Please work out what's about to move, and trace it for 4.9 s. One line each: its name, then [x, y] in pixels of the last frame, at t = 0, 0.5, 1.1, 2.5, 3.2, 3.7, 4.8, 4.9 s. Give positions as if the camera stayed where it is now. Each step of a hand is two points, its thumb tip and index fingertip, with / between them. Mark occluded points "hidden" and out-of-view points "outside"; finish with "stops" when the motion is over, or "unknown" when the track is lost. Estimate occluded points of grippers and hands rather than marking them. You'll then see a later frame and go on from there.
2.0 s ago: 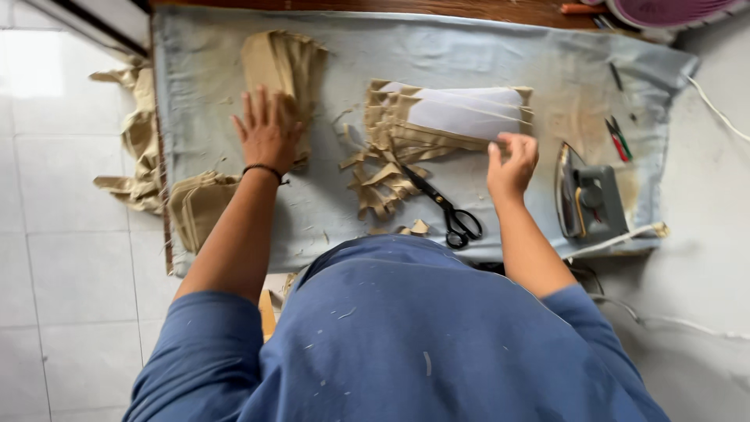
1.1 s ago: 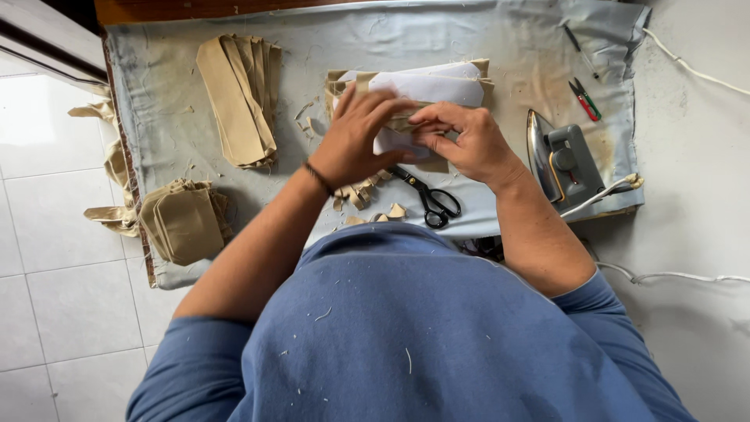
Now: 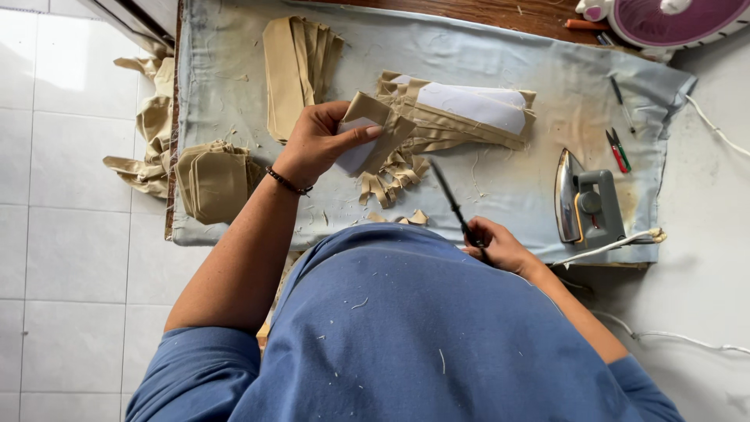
black tailor's scissors: [456, 209] [453, 177] [450, 182] [443, 184] [446, 196] [450, 189] [498, 101] [529, 99]
tan fabric cuff with white interfacing: [373, 136] [366, 147] [369, 149] [375, 159] [366, 173] [368, 177] [410, 168] [419, 161]
left hand: [384, 138]/[376, 130] [391, 146]/[384, 142] [393, 149]/[385, 148] [395, 158]/[391, 156] [385, 164]/[382, 161] [386, 169]/[382, 165] [394, 191]/[395, 164] [378, 193]/[376, 165]
right hand: [463, 255]/[465, 241] [462, 231]/[478, 212] [462, 233]/[479, 221] [449, 225]/[472, 226] [456, 244]/[474, 238] [461, 234]/[488, 228] [439, 162]/[460, 157] [467, 150]/[490, 151]

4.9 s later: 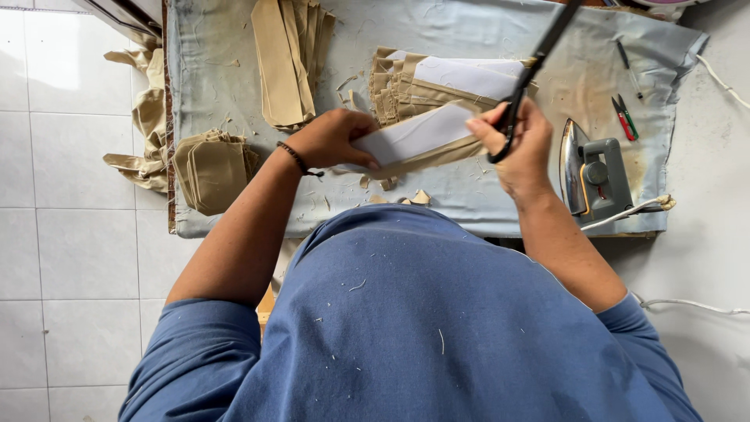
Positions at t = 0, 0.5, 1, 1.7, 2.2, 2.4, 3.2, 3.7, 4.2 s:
black tailor's scissors: [531, 68] [500, 143] [439, 162] [443, 165] [443, 167] [451, 173] [455, 172] [452, 173] [447, 172]
tan fabric cuff with white interfacing: [418, 140] [396, 129] [373, 130] [375, 128] [375, 131] [371, 140] [374, 153] [374, 157] [376, 165]
left hand: [378, 175]/[375, 146] [363, 101]/[351, 93] [395, 110]/[373, 106] [400, 111]/[379, 110] [398, 121]/[380, 117] [404, 138]/[386, 131] [404, 152]/[390, 143] [404, 160]/[394, 148] [403, 166]/[389, 154]
right hand: [467, 126]/[491, 125] [465, 186]/[483, 188] [445, 205]/[465, 200] [442, 203]/[464, 209] [443, 206]/[466, 211] [457, 219]/[476, 213] [461, 213]/[489, 209] [455, 214]/[482, 209] [452, 213]/[481, 210]

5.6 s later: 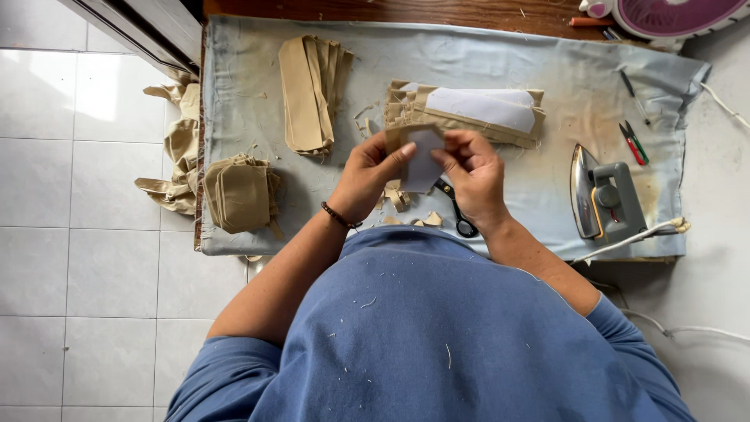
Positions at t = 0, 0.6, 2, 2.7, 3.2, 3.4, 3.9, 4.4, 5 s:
tan fabric cuff with white interfacing: [418, 158] [414, 162] [410, 184] [429, 186] [427, 185] [422, 174] [425, 129] [439, 161] [406, 166]
left hand: [413, 150]/[419, 145] [402, 151]/[412, 125] [412, 157]/[415, 144] [434, 134]/[443, 144] [437, 146]/[437, 154] [426, 131]/[424, 122] [430, 155]/[430, 142] [419, 188]/[417, 186] [421, 183]/[413, 167]
right hand: [435, 160]/[446, 144] [428, 158]/[428, 143] [435, 158]/[424, 146] [455, 155]/[463, 150] [464, 158]/[470, 141] [454, 156]/[470, 135] [442, 149]/[464, 121] [490, 120]/[497, 121] [458, 145]/[445, 140]

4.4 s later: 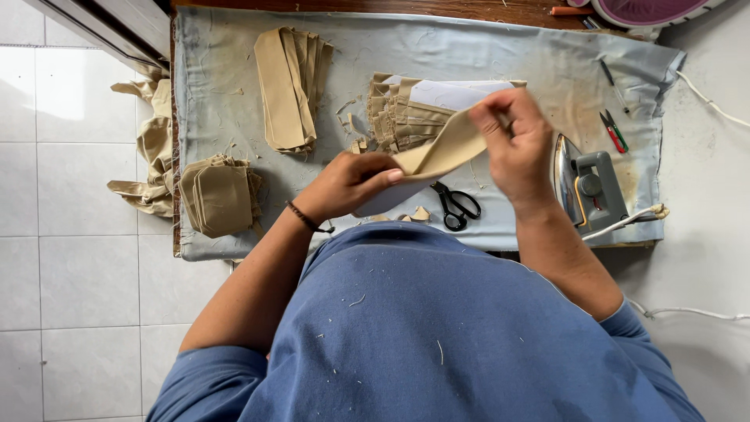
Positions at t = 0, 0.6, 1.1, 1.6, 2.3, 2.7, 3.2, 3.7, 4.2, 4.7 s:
tan fabric cuff with white interfacing: [424, 158] [391, 165] [406, 168] [417, 167] [408, 131] [426, 160] [435, 152] [460, 133] [477, 113] [485, 120]
left hand: [404, 187]/[403, 185] [406, 181]/[398, 165] [399, 172]/[402, 160] [419, 184]/[407, 168] [404, 153]/[391, 143] [411, 150]/[417, 145] [437, 174]/[446, 168] [404, 188]/[403, 158] [392, 144]/[383, 152] [388, 161]/[382, 144]
right hand: [475, 115]/[482, 116] [443, 140]/[429, 136] [417, 162]/[425, 167] [421, 159]/[434, 162] [416, 154]/[425, 144] [428, 151]/[438, 150] [428, 154]/[427, 133] [492, 110]/[492, 88] [540, 90]/[553, 77] [558, 91]/[562, 101]

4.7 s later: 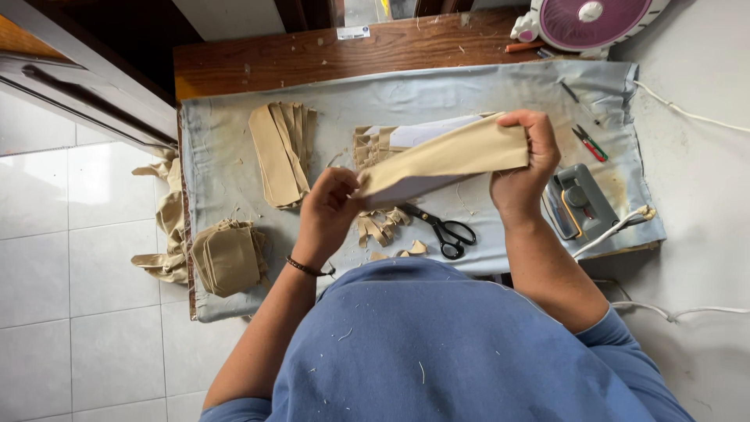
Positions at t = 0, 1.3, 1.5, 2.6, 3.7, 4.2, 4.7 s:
tan fabric cuff with white interfacing: [443, 158] [389, 186] [385, 191] [395, 195] [373, 166] [381, 169] [384, 174]
left hand: [368, 206]/[358, 192] [306, 177]/[308, 174] [308, 178]/[313, 178] [390, 197]/[396, 189] [290, 169]/[298, 172] [316, 177]/[313, 172] [320, 176]/[313, 180]
right hand: [499, 125]/[504, 133] [466, 171]/[466, 162] [461, 170]/[463, 163] [398, 184]/[404, 187] [447, 144]/[445, 156] [453, 147]/[451, 152] [456, 148]/[458, 154]

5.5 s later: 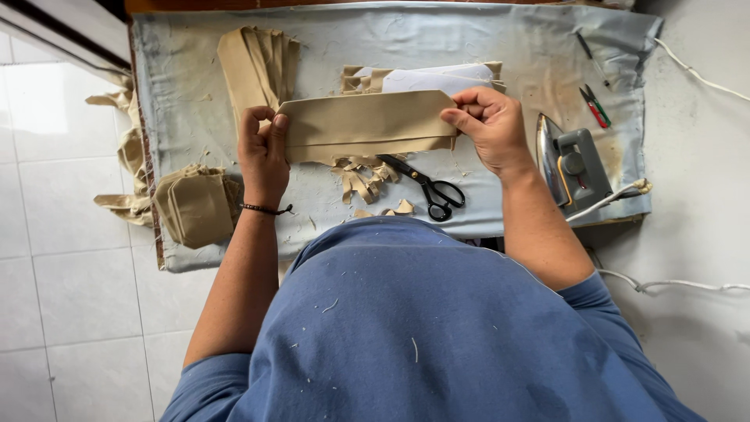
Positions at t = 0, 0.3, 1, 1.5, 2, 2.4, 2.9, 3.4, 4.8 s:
tan fabric cuff with white interfacing: [366, 125] [358, 131] [227, 75] [229, 94] [229, 95] [235, 90] stops
tan fabric cuff with white interfacing: [434, 82] [434, 82] [434, 82] [434, 82] [434, 82] [428, 85] [364, 140] [358, 176] [323, 158]
left hand: [275, 125]/[273, 127] [272, 132]/[272, 137] [231, 130]/[231, 132] [256, 149]/[262, 152] [266, 152]/[260, 164] [286, 168]/[278, 170] [375, 164]/[374, 133] [369, 174]/[363, 164] [340, 152]/[327, 139]
right hand: [444, 114]/[450, 105] [427, 130]/[436, 114] [426, 125]/[424, 117] [423, 154]/[422, 148] [432, 124]/[433, 117] [437, 110]/[442, 79] [387, 153]/[386, 146] [379, 153]/[379, 149] [424, 224]/[438, 208]

